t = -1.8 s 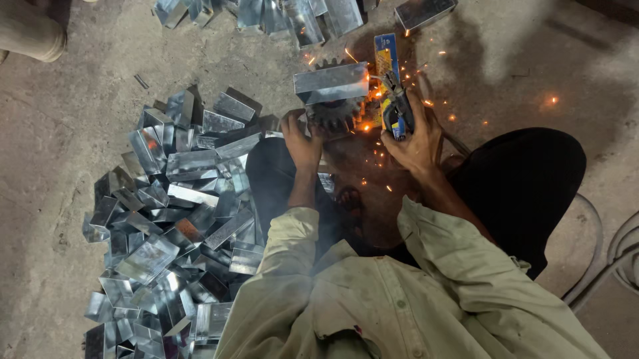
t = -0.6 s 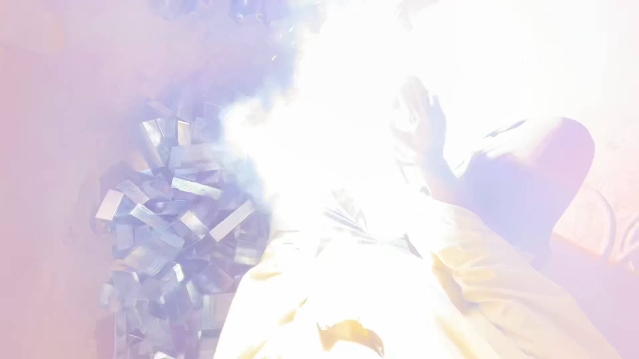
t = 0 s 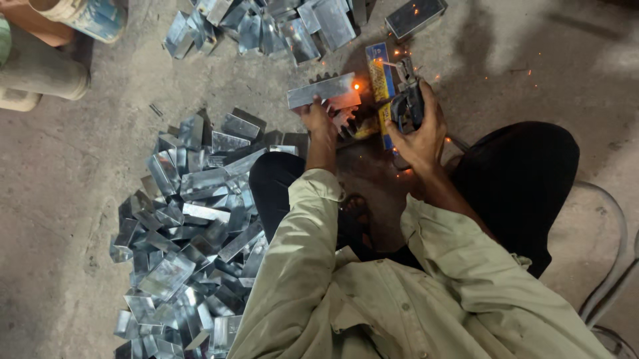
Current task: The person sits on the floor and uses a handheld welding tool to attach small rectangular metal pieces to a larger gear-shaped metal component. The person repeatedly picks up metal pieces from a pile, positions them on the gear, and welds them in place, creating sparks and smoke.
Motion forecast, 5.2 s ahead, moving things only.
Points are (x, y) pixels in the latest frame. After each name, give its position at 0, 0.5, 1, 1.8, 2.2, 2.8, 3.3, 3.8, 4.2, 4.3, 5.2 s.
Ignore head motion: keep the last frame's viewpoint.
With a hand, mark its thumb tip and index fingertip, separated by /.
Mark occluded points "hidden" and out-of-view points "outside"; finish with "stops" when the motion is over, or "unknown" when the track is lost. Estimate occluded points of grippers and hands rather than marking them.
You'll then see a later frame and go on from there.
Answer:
welding electrode holder with rod: (407, 99) (406, 100) (394, 106) (389, 103) (401, 102) (412, 98) (410, 96) (396, 105) (389, 110) (388, 109) (396, 109)
rectangular sheet metal box: (323, 93) (328, 95) (327, 91) (324, 93) (324, 93) (331, 80) (330, 97) (324, 93) stops
left hand: (315, 93)/(311, 93) (326, 83)/(327, 84) (329, 110)/(330, 100) (375, 191)/(378, 180) (364, 182)/(371, 164) (324, 98)/(326, 97) (308, 95)/(308, 86) (326, 113)/(326, 91) (333, 130)/(328, 102) (332, 131)/(328, 102) (339, 127)/(326, 107)
right hand: (390, 122)/(424, 80) (387, 121)/(423, 83) (377, 130)/(405, 89) (376, 128)/(399, 89) (380, 123)/(407, 84) (387, 117)/(428, 79) (385, 118)/(426, 80) (380, 129)/(409, 88) (378, 137)/(400, 94) (378, 137)/(399, 93) (382, 125)/(398, 92)

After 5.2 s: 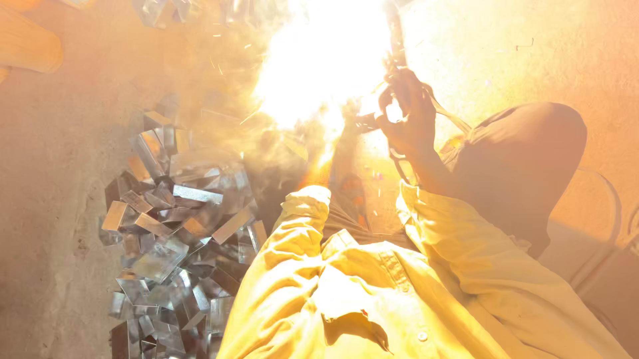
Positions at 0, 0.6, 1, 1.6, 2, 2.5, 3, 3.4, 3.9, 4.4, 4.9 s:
welding electrode holder with rod: (397, 88) (414, 81) (419, 77) (391, 88) (390, 86) (391, 90) (400, 85) (426, 75) (429, 75) (457, 84) (433, 83)
rectangular sheet metal box: hidden hidden hidden hidden hidden hidden hidden hidden hidden (268, 219) (269, 234)
left hand: (335, 106)/(321, 85) (310, 67)/(309, 65) (318, 55)/(316, 54) (322, 75)/(318, 65) (354, 139)/(351, 129) (357, 142)/(356, 136) (347, 128)/(342, 120) (336, 85)/(325, 42) outside (280, 231)/(261, 231) (259, 239)/(253, 241)
right hand: (381, 105)/(400, 69) (392, 101)/(431, 58) (392, 95)/(438, 57) (375, 113)/(403, 71) (373, 113)/(400, 70) (375, 117)/(396, 76) (381, 107)/(412, 66) (397, 92)/(443, 57) (404, 90)/(446, 56) (430, 100)/(478, 63) (416, 103)/(445, 66)

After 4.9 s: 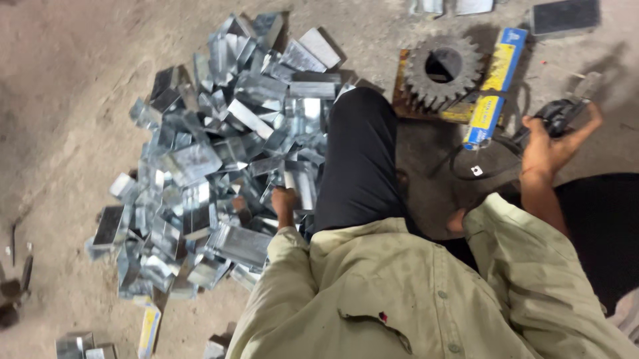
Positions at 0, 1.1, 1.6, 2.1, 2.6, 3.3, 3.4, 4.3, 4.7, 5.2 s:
welding electrode holder with rod: (559, 115) (542, 100) (532, 100) (529, 96) (524, 103) (553, 97) (554, 98) (544, 100) (530, 100) (532, 99)
rectangular sheet metal box: (301, 185) (461, 50) (461, 50) (461, 50) (461, 50) (461, 50) (462, 51) (461, 59) (470, 57) (461, 56)
left hand: (289, 186)/(281, 185) (434, 67)/(463, 34) (432, 106)/(437, 83) (421, 102)/(411, 76) (421, 98)/(422, 83) (429, 79)/(430, 83) (435, 72)/(434, 77) (459, 54)/(460, 51) (454, 69)/(458, 52) (443, 111)/(446, 103)
right hand: (529, 127)/(584, 104) (506, 118)/(570, 87) (502, 114)/(553, 86) (496, 118)/(557, 81) (495, 117)/(545, 82) (515, 110)/(588, 84) (516, 110)/(588, 85) (505, 114)/(572, 91) (494, 116)/(554, 89) (496, 116)/(552, 85)

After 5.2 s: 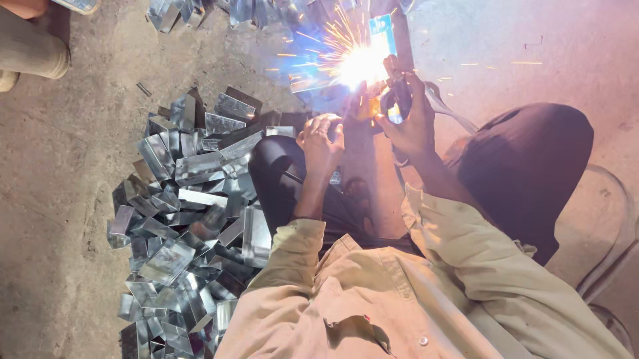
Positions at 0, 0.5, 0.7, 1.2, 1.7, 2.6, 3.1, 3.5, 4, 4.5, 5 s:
welding electrode holder with rod: (397, 90) (404, 88) (413, 83) (413, 84) (415, 82) (396, 88) (397, 87) (393, 88) (395, 89) (410, 84) (416, 84)
rectangular sheet metal box: (326, 79) (326, 79) (326, 79) (331, 75) (332, 71) (327, 70) (324, 72) (324, 72) (324, 72) (328, 69) (339, 75)
left hand: (340, 128)/(339, 120) (332, 120)/(328, 110) (332, 110)/(320, 89) (335, 86)/(335, 57) (331, 63)/(311, 35) (334, 99)/(331, 70) (328, 113)/(309, 93) (322, 115)/(304, 98) (322, 114)/(305, 100) (321, 76)/(322, 74) (329, 58)/(335, 56)
right hand: (379, 116)/(405, 73) (385, 111)/(412, 69) (392, 104)/(428, 62) (390, 106)/(429, 62) (392, 105)/(431, 63) (381, 117)/(407, 70) (382, 112)/(411, 68) (381, 117)/(405, 71) (379, 117)/(402, 71) (392, 104)/(426, 60) (392, 101)/(434, 61)

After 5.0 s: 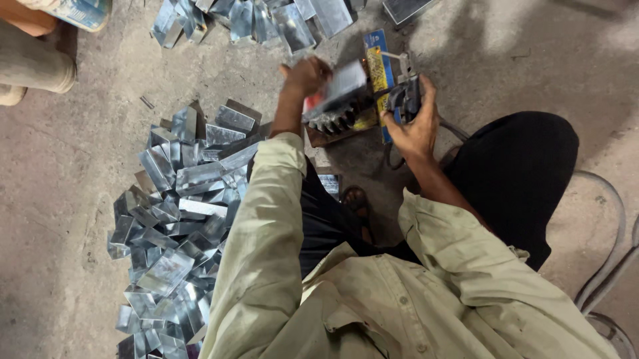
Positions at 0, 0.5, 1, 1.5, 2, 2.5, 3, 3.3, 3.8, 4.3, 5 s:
welding electrode holder with rod: (406, 96) (393, 97) (393, 97) (398, 100) (410, 92) (411, 91) (443, 96) (423, 98) (411, 98) (403, 97) (391, 93)
rectangular sheet metal box: hidden hidden hidden hidden hidden hidden hidden (236, 325) (196, 206) (331, 86) (325, 86)
left hand: (325, 72)/(331, 70) (328, 90)/(326, 76) (320, 123)/(317, 111) (319, 119)/(310, 104) (341, 107)/(333, 70) outside (257, 276)/(232, 276) (248, 290)/(236, 301) (210, 208)/(197, 206) (336, 99)/(333, 62) (336, 141)/(330, 124)
right hand: (385, 112)/(423, 74) (376, 122)/(405, 82) (374, 119)/(400, 83) (380, 118)/(404, 81) (390, 111)/(426, 73) (392, 110)/(429, 74) (420, 114)/(455, 77) (412, 118)/(436, 79) (393, 114)/(420, 77) (385, 120)/(417, 81) (372, 115)/(402, 72)

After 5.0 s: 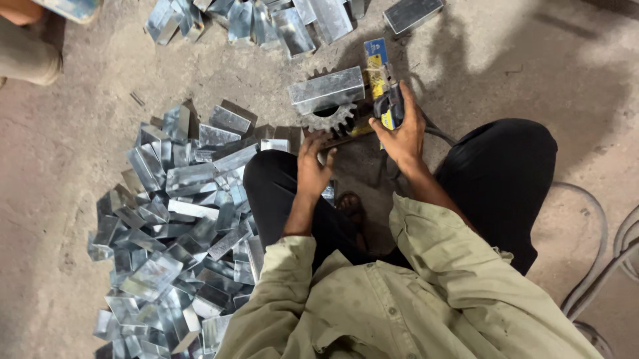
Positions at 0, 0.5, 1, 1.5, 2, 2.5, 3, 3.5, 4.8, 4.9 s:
welding electrode holder with rod: (392, 102) (390, 99) (391, 101) (393, 97) (388, 100) (389, 98) (402, 97) (410, 102) (378, 111) (377, 110)
rectangular sheet metal box: (326, 90) (326, 90) (326, 90) (326, 90) (326, 90) (326, 90) (334, 88) (315, 72) (315, 89) (315, 89)
left hand: (336, 148)/(331, 130) outside (322, 319)/(329, 312) (315, 137)/(306, 127) (309, 137)/(306, 129) (309, 136)/(306, 128) (334, 100)/(308, 75) (316, 71)/(305, 70) (307, 138)/(307, 137) (308, 139)/(308, 137)
right hand: (373, 122)/(404, 82) (370, 114)/(400, 77) (376, 117)/(403, 82) (376, 118)/(406, 81) (372, 120)/(399, 83) (372, 115)/(394, 83) (383, 112)/(417, 78) (390, 120)/(420, 90) (366, 135)/(386, 96) (366, 134)/(385, 96)

